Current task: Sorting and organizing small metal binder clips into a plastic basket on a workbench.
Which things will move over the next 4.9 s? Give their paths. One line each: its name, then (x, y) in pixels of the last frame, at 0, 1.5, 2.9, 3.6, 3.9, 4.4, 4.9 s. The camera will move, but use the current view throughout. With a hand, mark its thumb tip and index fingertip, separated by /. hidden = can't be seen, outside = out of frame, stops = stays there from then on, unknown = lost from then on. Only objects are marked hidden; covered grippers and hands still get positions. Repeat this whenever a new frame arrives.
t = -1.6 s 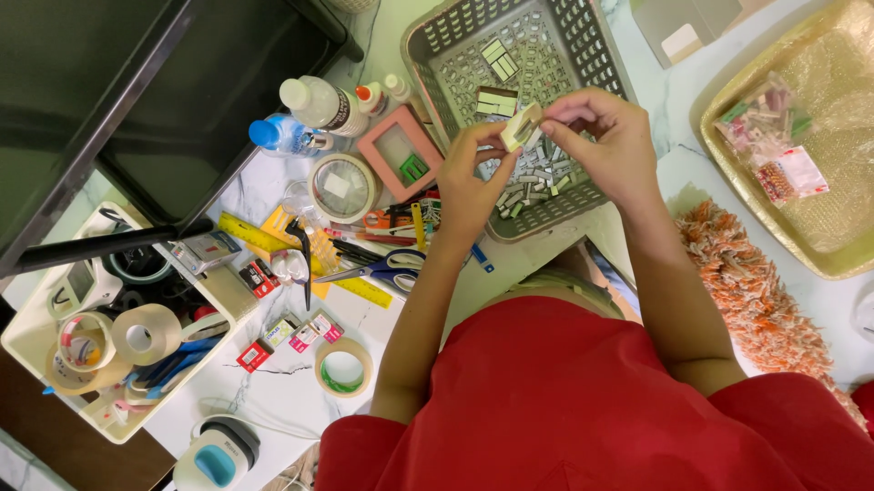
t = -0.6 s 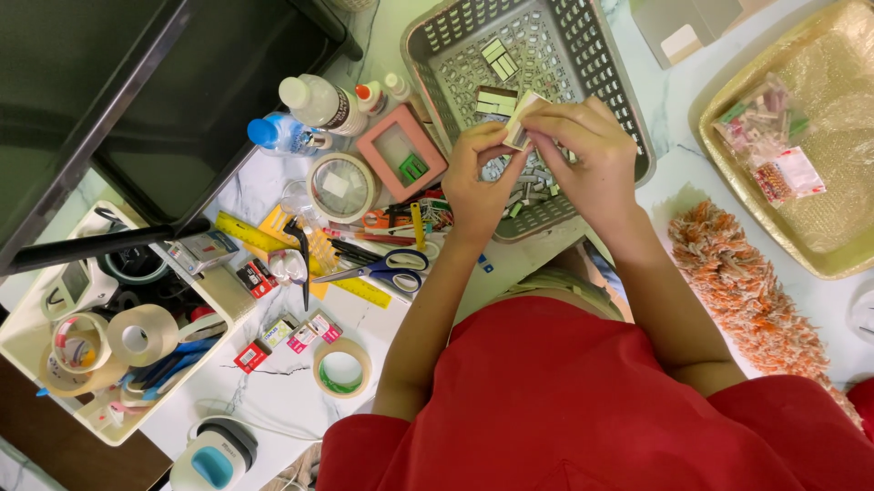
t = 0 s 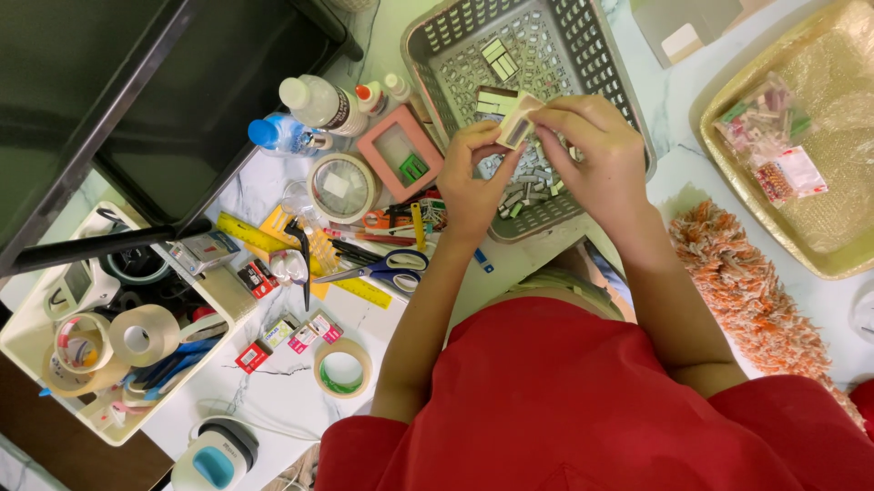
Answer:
small open cardboard staple box: (519, 121) (506, 144) (495, 124) (515, 142) stops
left hand: (521, 152)/(498, 132) (515, 166)/(492, 144) (500, 151)/(473, 132) (523, 167)/(499, 142) stops
right hand: (539, 130)/(543, 120) (509, 140)/(511, 127) (505, 197)/(506, 193) (536, 149)/(532, 136) (534, 142)/(526, 132) (538, 148)/(529, 140) (539, 144)/(532, 140)

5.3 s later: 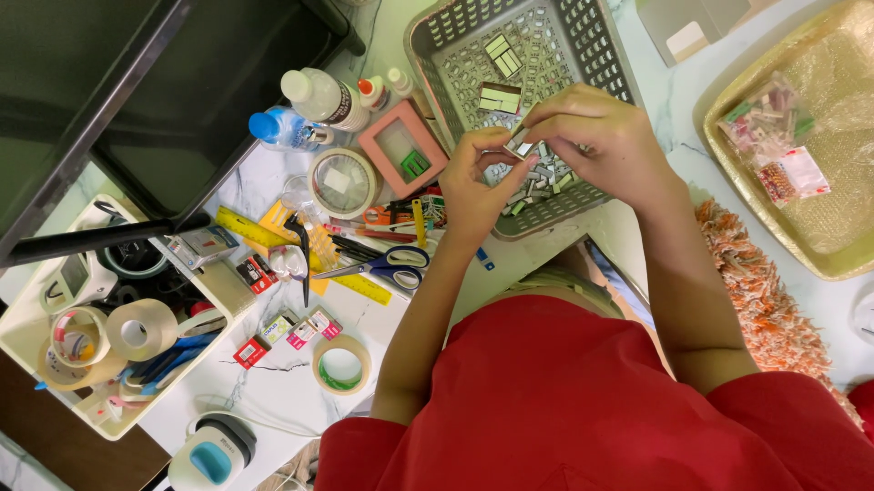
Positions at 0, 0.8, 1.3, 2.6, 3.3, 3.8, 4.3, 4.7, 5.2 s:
small open cardboard staple box: (520, 140) (522, 141) (525, 138) (522, 126) (502, 118) (508, 120) (534, 104) (552, 88) (555, 79)
left hand: (531, 164)/(508, 138) (532, 164)/(510, 139) (531, 162)/(510, 137) (525, 157)/(503, 133) (504, 148)/(478, 128) (508, 149)/(483, 128) (527, 130)/(512, 107) (543, 114)/(531, 87) (542, 110)/(535, 73)
right hand: (543, 142)/(533, 135) (541, 140)/(536, 134) (544, 135)/(533, 135) (549, 130)/(542, 122) (515, 194)/(516, 195) (533, 195)/(524, 188) (571, 131)/(573, 114) (575, 113)/(577, 78) (584, 106)/(581, 77)

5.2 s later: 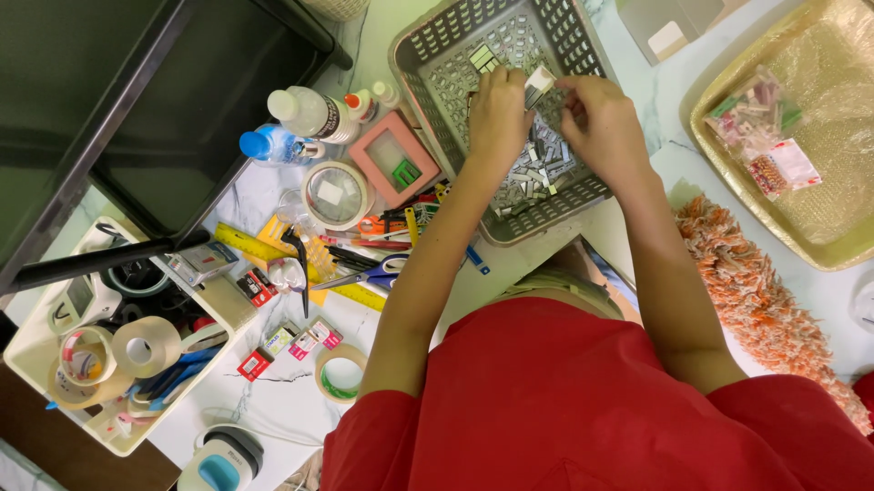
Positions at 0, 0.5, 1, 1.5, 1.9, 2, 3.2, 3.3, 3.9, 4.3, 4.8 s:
silver staple strip: hidden hidden (532, 110) (512, 99) (527, 125) (531, 129) (534, 136) (536, 138) (539, 141) (535, 132) (532, 123)
left hand: (528, 116)/(519, 81) (530, 118)/(520, 82) (534, 124)/(529, 107) (514, 111)/(513, 91) (524, 136)/(524, 116) (529, 143)/(530, 122) (530, 151)/(530, 128) (532, 152)/(531, 129) (538, 155)/(532, 135) (529, 144)/(526, 125) (530, 132)/(529, 116)
right hand: (567, 111)/(563, 84) (572, 107)/(566, 92) (543, 109)/(547, 98) (544, 138)/(538, 123) (547, 137)/(547, 129) (551, 131)/(551, 125) (563, 140)/(563, 127) (565, 138)/(565, 126) (555, 144)/(553, 132) (539, 155)/(537, 122) (534, 139)/(537, 115)

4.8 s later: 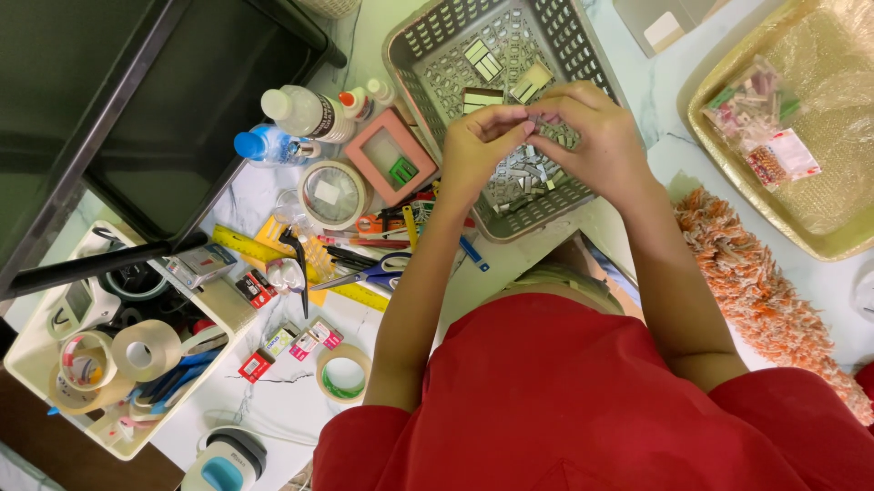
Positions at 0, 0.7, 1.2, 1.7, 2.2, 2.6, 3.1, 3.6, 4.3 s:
left hand: (527, 128)/(526, 112) (526, 97)/(521, 71) (521, 107)/(511, 72) (524, 111)/(512, 67) (518, 108)/(509, 73) (518, 107)/(511, 72) (518, 108)/(511, 74) (518, 110)/(511, 75) (497, 119)/(499, 109)
right hand: (530, 135)/(533, 110) (544, 92)/(547, 83) (535, 82)/(532, 77) (537, 81)/(534, 78) (545, 86)/(536, 84) (540, 90)/(538, 87) (531, 97)/(528, 93) (532, 84)/(532, 82) (536, 150)/(529, 141)

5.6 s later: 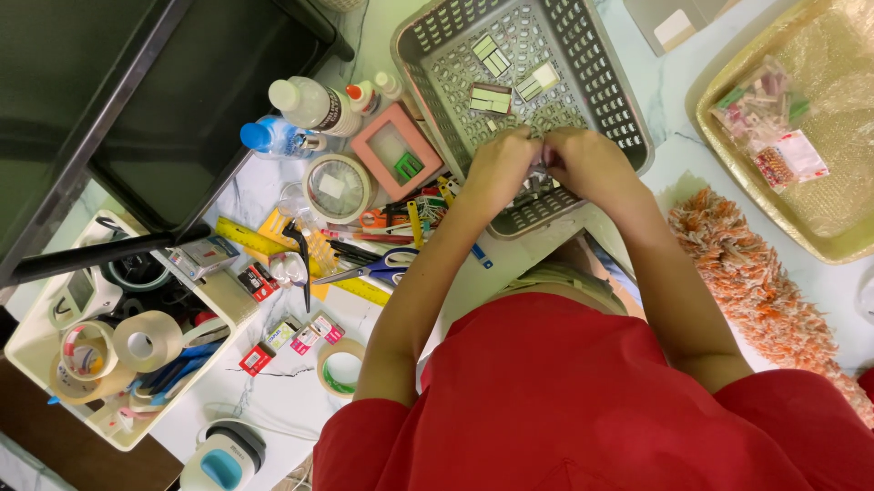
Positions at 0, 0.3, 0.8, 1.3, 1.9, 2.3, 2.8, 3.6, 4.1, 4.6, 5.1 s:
silver staple strip: hidden (559, 148) (565, 140) (564, 134) (556, 126) hidden hidden hidden hidden hidden hidden
left hand: (526, 161)/(528, 159) (538, 152)/(532, 145) (545, 146)/(551, 133) (544, 145)/(553, 134) (550, 143)/(551, 132) (540, 111)/(536, 77) (524, 103)/(528, 77) (523, 105)/(524, 81) (523, 105)/(526, 80) (520, 98)/(532, 82) (524, 109)/(537, 98)
right hand: (552, 171)/(554, 160) (566, 149)/(569, 141) (573, 138)/(573, 129) (574, 134)/(573, 127) (564, 131)/(562, 119) (554, 76)/(549, 66) (552, 69)/(541, 70) (540, 73)/(545, 73) (547, 75)/(547, 75) (552, 84)/(551, 81) (549, 161)/(545, 153)

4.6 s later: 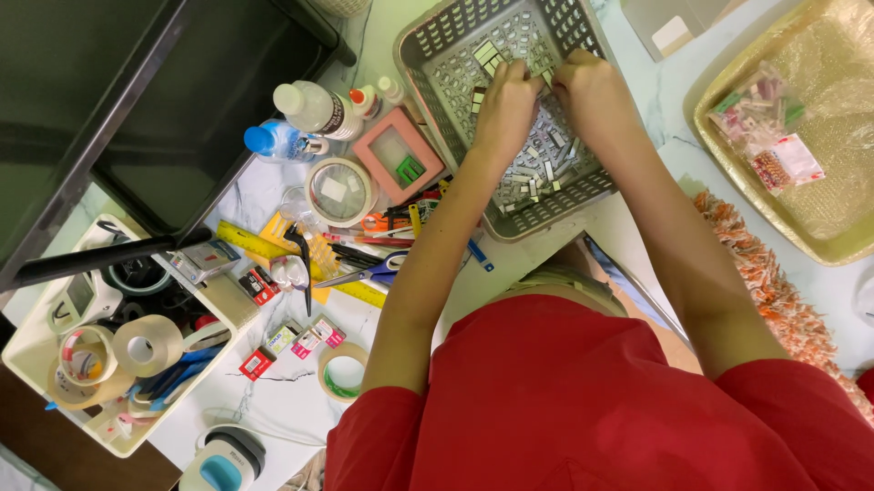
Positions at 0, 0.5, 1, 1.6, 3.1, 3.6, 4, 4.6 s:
left hand: (526, 101)/(538, 85) (530, 111)/(543, 101) (503, 148)/(506, 147) (518, 166)/(521, 159) (553, 158)/(541, 137) (543, 129)/(551, 117) (542, 133)/(549, 117) (543, 130)/(543, 119)
right hand: (558, 87)/(557, 84) (555, 163)/(551, 156) (545, 178)/(548, 169) (572, 169)/(572, 157) (547, 170)/(563, 160) (563, 136)/(562, 124) (563, 130)/(562, 119) (559, 124)/(557, 108)

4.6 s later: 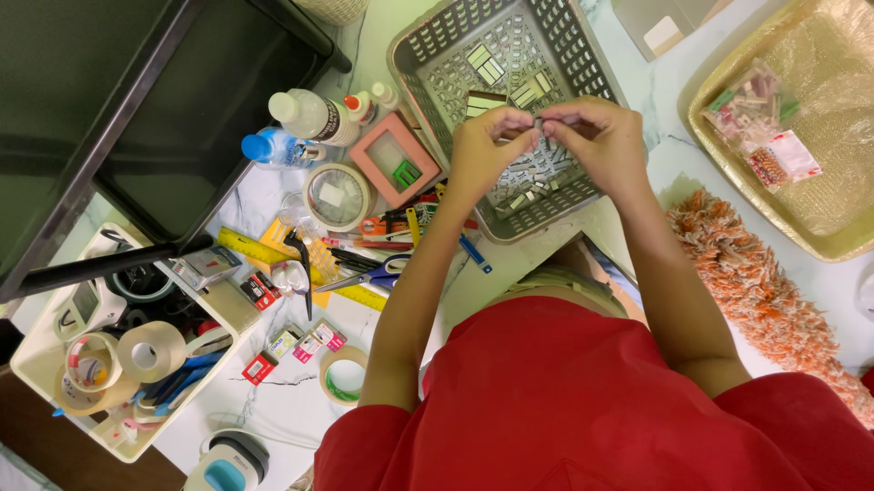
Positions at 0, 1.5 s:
left hand: (534, 134)/(533, 123) (525, 109)/(520, 88)
right hand: (548, 128)/(545, 112) (540, 75)/(535, 74)

